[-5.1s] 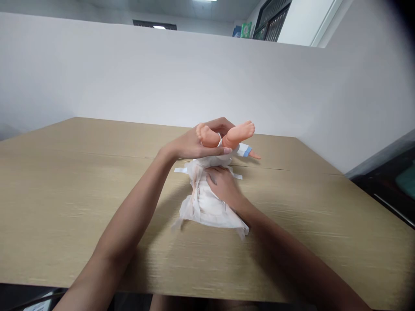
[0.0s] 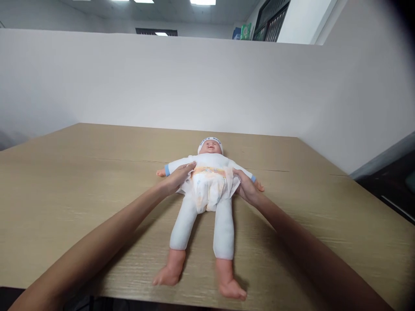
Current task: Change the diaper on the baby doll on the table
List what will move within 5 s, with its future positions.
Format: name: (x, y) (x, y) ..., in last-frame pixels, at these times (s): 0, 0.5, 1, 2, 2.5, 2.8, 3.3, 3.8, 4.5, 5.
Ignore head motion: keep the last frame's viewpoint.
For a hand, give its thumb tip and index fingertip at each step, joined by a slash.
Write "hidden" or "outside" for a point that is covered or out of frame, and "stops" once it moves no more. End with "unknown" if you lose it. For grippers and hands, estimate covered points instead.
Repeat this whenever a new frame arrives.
white diaper with orange band: (209, 187) (208, 188) (207, 188) (208, 186) (208, 187) (206, 191) (204, 197) (204, 198) (205, 195) (206, 192)
left hand: (199, 162)/(201, 167) (195, 165)/(200, 171) (187, 172)/(196, 171) (197, 167)/(197, 171) (206, 163)/(206, 157) (225, 178)/(226, 176) (232, 192)/(226, 178) (232, 195)/(227, 177) (231, 187)/(227, 168) (220, 180)/(229, 167)
right hand: (229, 166)/(221, 170) (225, 176)/(220, 173) (227, 170)/(222, 172) (224, 166)/(223, 172) (225, 167)/(224, 174) (227, 174)/(229, 173) (237, 189)/(238, 188) (232, 194)/(242, 200) (226, 171)/(230, 182) (229, 173)/(230, 182)

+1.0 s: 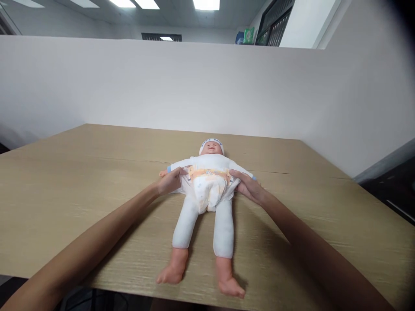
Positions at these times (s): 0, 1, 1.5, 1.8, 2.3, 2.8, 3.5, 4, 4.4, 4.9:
white diaper with orange band: (209, 188) (210, 186) (210, 187) (208, 191) (206, 197) (206, 198) (207, 195) (208, 192) stops
left hand: (190, 172)/(198, 171) (200, 167)/(200, 172) (208, 164)/(209, 158) (227, 179)/(228, 177) (234, 193)/(228, 179) (234, 195)/(229, 178) (232, 187)/(229, 169) (222, 181)/(231, 168) stops
right hand: (229, 171)/(224, 172) (226, 167)/(225, 173) (227, 168)/(226, 174) (229, 175)/(231, 174) (239, 190)/(239, 189) (234, 195)/(244, 201) (228, 172)/(232, 183) (231, 174)/(232, 182) (227, 173)/(229, 183) (226, 174)/(227, 183)

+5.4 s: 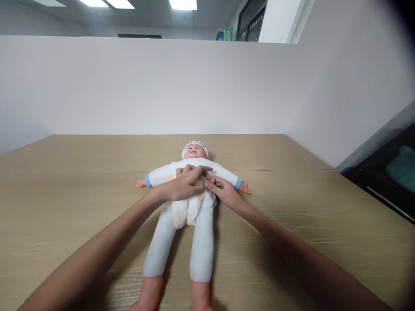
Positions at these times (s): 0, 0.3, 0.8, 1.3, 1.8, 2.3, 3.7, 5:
white diaper with orange band: (189, 203) (189, 203) (188, 198) (189, 198) (189, 197) (188, 191) (185, 196) (190, 199)
left hand: (204, 186)/(213, 173) (205, 186)/(213, 175) (167, 186)/(168, 178) (166, 189)/(168, 182) (162, 190)/(165, 182) (163, 191)/(163, 179) (156, 192)/(147, 201) (156, 184)/(150, 197)
right hand: (205, 182)/(212, 190) (209, 182)/(216, 190) (211, 189)/(206, 181) (211, 190)/(206, 175) (216, 192)/(208, 176) (218, 194)/(207, 180) (202, 193)/(192, 189) (173, 178)/(166, 177)

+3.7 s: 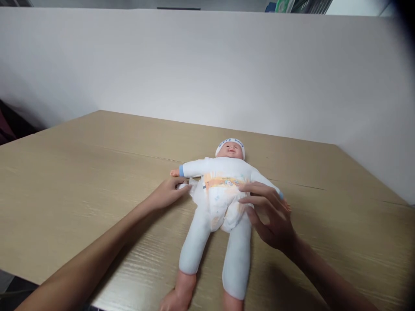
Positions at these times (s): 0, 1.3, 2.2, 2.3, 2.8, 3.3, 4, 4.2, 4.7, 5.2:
left hand: (191, 186)/(181, 193) (194, 180)/(186, 191) (202, 177)/(198, 189) (204, 177)/(201, 188) (210, 177)/(203, 186) (208, 176)/(206, 185) (216, 179)/(204, 186) (216, 179)/(205, 185) (215, 186)/(215, 180) (214, 185)/(215, 180)
right hand: (247, 204)/(239, 199) (208, 175)/(200, 172) (209, 199)/(203, 177) (209, 199)/(203, 174) stops

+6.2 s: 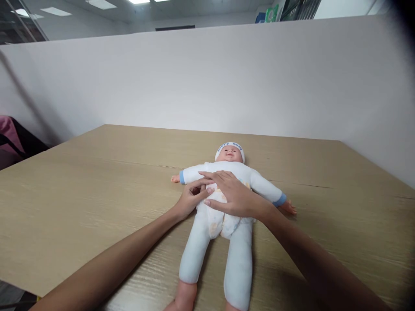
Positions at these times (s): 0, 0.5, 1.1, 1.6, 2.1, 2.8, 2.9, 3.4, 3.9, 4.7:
left hand: (212, 189)/(215, 185) (213, 188)/(213, 186) (202, 180)/(200, 183) (207, 183)/(206, 184) (204, 183)/(202, 186) (204, 185)/(202, 184) (204, 186)/(204, 186) (203, 185)/(202, 186) stops
right hand: (207, 202)/(199, 176) (215, 186)/(200, 174) (219, 185)/(201, 172) stops

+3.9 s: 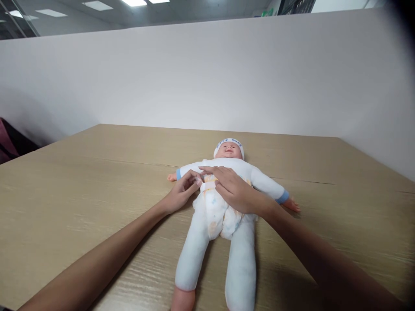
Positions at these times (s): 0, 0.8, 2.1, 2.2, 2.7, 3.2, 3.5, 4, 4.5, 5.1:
left hand: (202, 182)/(199, 184) (202, 180)/(202, 182) (198, 180)/(197, 180) (198, 177)/(198, 177) (204, 240)/(210, 240) (218, 231)/(206, 225) (217, 232)/(210, 234) (217, 231)/(209, 223) (215, 233)/(201, 214) (212, 229)/(199, 215)
right hand: (217, 183)/(199, 171) (218, 183)/(199, 172) (217, 183)/(199, 170) (217, 183)/(199, 171) (227, 253)/(214, 252) (242, 255)/(242, 236) (227, 241)/(233, 227) (228, 234)/(237, 220) (239, 240)/(253, 222) (240, 237)/(253, 220)

